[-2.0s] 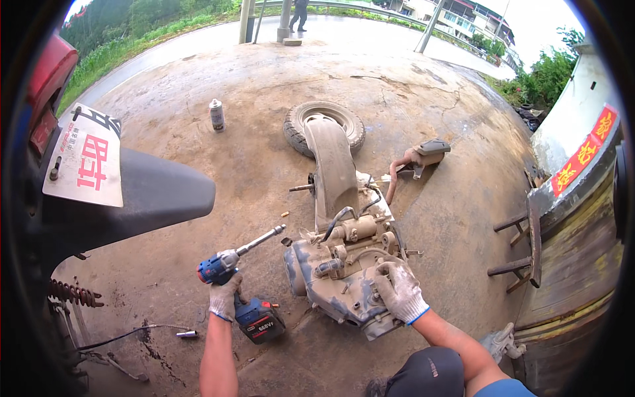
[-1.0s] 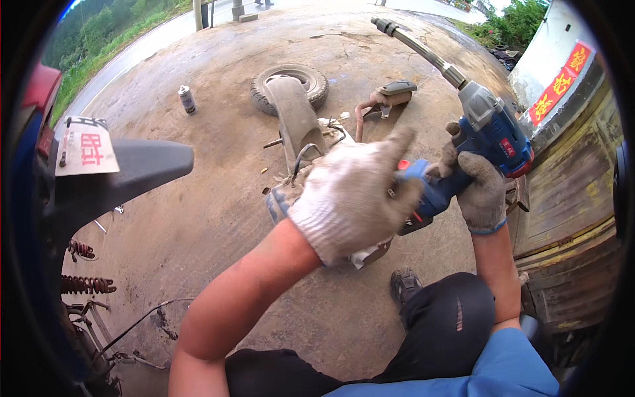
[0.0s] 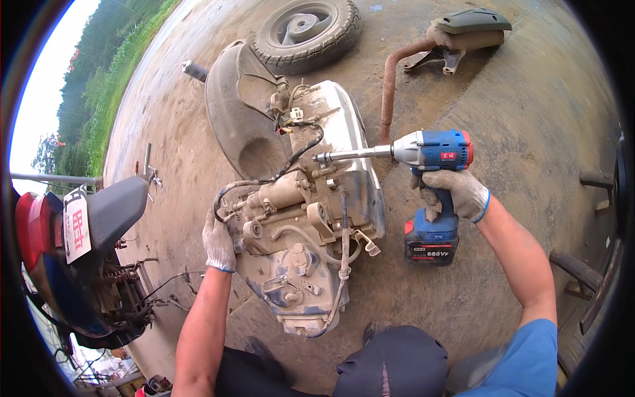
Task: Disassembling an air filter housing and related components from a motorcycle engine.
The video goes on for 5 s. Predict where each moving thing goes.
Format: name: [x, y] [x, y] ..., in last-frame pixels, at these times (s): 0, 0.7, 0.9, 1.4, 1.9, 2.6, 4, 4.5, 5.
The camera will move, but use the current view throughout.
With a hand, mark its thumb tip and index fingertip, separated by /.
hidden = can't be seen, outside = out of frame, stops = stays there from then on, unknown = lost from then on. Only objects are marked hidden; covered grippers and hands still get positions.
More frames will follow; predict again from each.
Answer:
blue cordless impact wrench: [437, 184] [441, 174] [440, 174] [439, 171] [437, 176] [435, 179] [488, 282] [414, 328] [414, 328]
steel socket extension bar: [352, 154] [351, 160] [350, 158] [352, 156] [353, 156] [357, 149] [472, 221] [475, 229] [475, 229]
left hand: [220, 209]/[225, 200] [226, 214]/[227, 201] [225, 214]/[227, 202] [228, 213]/[228, 202] [228, 211]/[229, 200] [230, 204]/[227, 193] [212, 125]/[227, 108] [217, 235]/[224, 232] [256, 262]/[259, 258]
right hand: [426, 176]/[417, 178] [420, 177]/[419, 180] [420, 176]/[426, 179] [419, 169]/[422, 172] [418, 179]/[415, 176] [422, 177]/[413, 177] [512, 257]/[519, 245] [246, 227]/[238, 197] [265, 268]/[243, 237]

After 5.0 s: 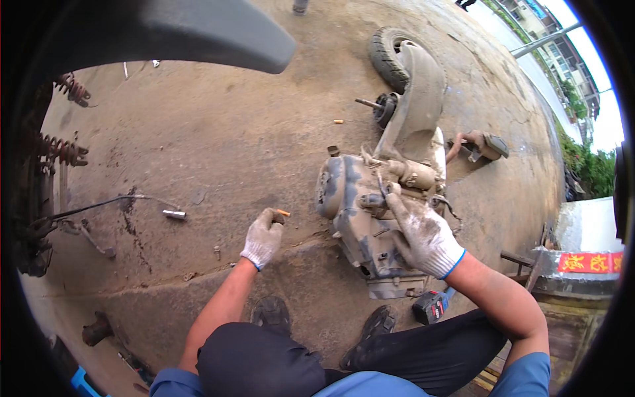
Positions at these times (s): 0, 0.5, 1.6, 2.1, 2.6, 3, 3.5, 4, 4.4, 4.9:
blue cordless impact wrench: [437, 303] [437, 303] [437, 303] [457, 293] [520, 293] [450, 210] [235, 189] [257, 159] [270, 158] [279, 154]
steel socket extension bar: [463, 251] [463, 251] [463, 251] [463, 251] [498, 214] [543, 149] [314, 168] [322, 140] [330, 154] [327, 155]
left hand: [278, 222]/[281, 219] [375, 153]/[370, 140] [356, 168]/[349, 141] [257, 221]/[248, 214] [247, 196]/[246, 188] [422, 232]/[402, 155] [250, 197]/[243, 178] [263, 172]/[258, 164] [267, 173]/[264, 165] [286, 167]/[274, 161]
right hand: [397, 231]/[396, 195] [397, 255]/[402, 211] [468, 296]/[468, 299] [443, 285]/[444, 285] [528, 259]/[524, 249] [485, 155]/[427, 155] [230, 198]/[246, 191] [465, 208]/[462, 195] [415, 241]/[422, 225] [414, 240]/[415, 231]

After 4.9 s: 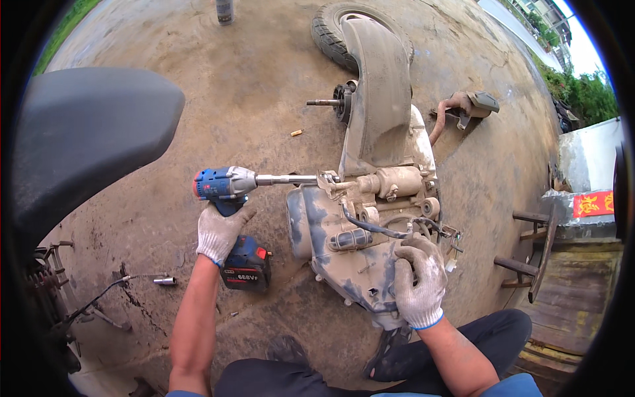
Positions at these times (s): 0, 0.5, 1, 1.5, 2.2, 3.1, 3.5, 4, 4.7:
blue cordless impact wrench: [229, 208] [227, 189] [232, 177] [229, 179] [186, 204] stops
steel socket extension bar: [289, 180] [288, 163] [294, 156] [293, 155] [279, 148] [232, 173] hidden hidden [229, 183]
left hand: [247, 210]/[234, 205] [242, 190]/[232, 192] [245, 178]/[236, 183] [247, 178]/[239, 182] [199, 185]/[192, 190] [232, 177]/[227, 173] [338, 157]/[335, 160] [341, 164]/[337, 170] [333, 155]/[341, 154]
right hand: [405, 264]/[404, 254] [394, 267]/[393, 266] stops

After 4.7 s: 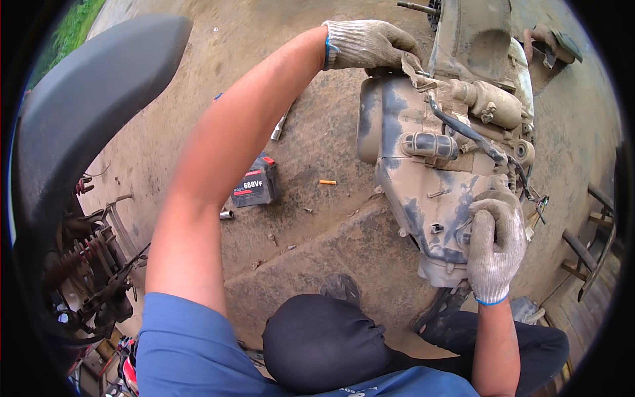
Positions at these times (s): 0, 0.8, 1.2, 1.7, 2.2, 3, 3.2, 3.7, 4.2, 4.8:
dusty plastic rear fender: [471, 40] [471, 40] [471, 40] outside outside [556, 42] [560, 42] [565, 59] [487, 73] [258, 152]
silver bolt: hidden hidden hidden [376, 10] [289, 135] [365, 299] [370, 309] [365, 314] [288, 280] [258, 262]
left hand: [410, 66]/[420, 66] [405, 77]/[409, 73] [402, 79]/[405, 77] [366, 22]/[374, 22] [279, 140]/[295, 140] [341, 307]/[340, 290] [335, 312]/[338, 291] [337, 315]/[335, 297] [341, 280]/[353, 255] [230, 229]/[237, 203]
right hand: [484, 214]/[479, 213] [481, 211]/[480, 210] [535, 52]/[541, 40] unknown

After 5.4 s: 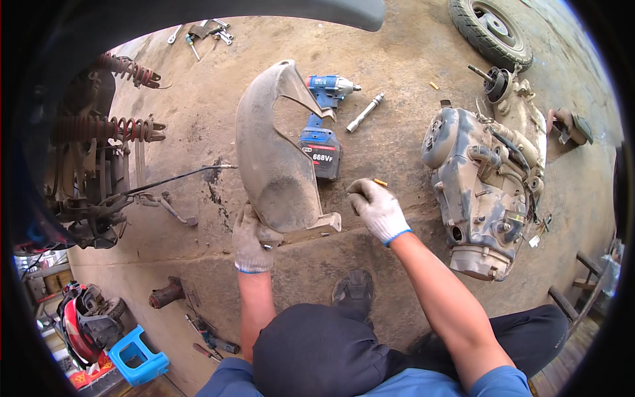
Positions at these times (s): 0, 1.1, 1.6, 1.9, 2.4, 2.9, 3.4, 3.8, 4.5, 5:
dusty plastic rear fender: [276, 154] [321, 133] [577, 143] hidden hidden outside outside outside [488, 389] [496, 396]
air filter housing with intake hose: hidden hidden [490, 358] [490, 358] [490, 358] [490, 358] [490, 358] [490, 358] [510, 347] [510, 335]
silver bolt: [266, 246] [307, 234] [417, 196] [600, 276] outside outside hidden hidden hidden hidden
left hand: [251, 204]/[261, 196] [285, 192]/[296, 176] [443, 150]/[446, 114] unknown
right hand: [357, 199]/[355, 192] [387, 213]/[378, 204] [582, 282]/[583, 238] unknown

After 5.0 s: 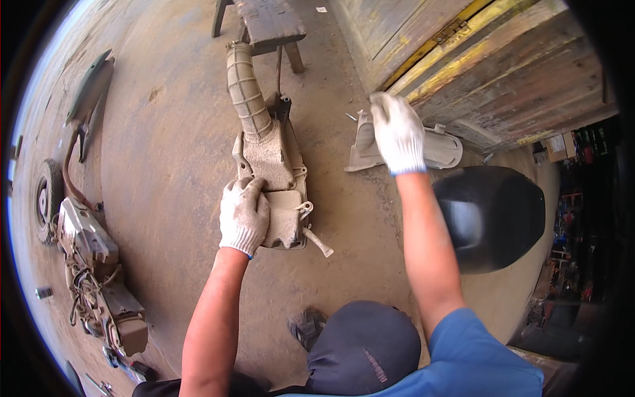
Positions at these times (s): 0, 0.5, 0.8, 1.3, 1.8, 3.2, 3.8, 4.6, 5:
dusty motorcycle engine: [99, 283] [99, 283] [99, 283] [99, 283] [99, 283] [112, 274] [113, 290] [117, 285] [120, 287]
dusty plastic rear fender: [422, 149] [422, 149] [422, 149] [404, 149] [383, 153] hidden hidden hidden hidden
air filter housing with intake hose: [271, 179] [268, 182] [263, 180] [271, 177] [246, 183] hidden hidden hidden hidden
left hand: [260, 195]/[261, 182] [261, 197]/[262, 184] [254, 197]/[254, 186] [260, 193]/[260, 183] [248, 197]/[246, 192] [86, 306]/[92, 297] [129, 341]/[113, 334] [125, 345]/[119, 339] [125, 344]/[121, 338]
right hand: [369, 109]/[376, 95] [344, 106]/[346, 107] [340, 108]/[342, 105] [397, 135]/[399, 127] [293, 188]/[296, 172] [156, 343]/[152, 345] [133, 323]/[126, 320] [95, 276]/[96, 265] [92, 272]/[95, 264]

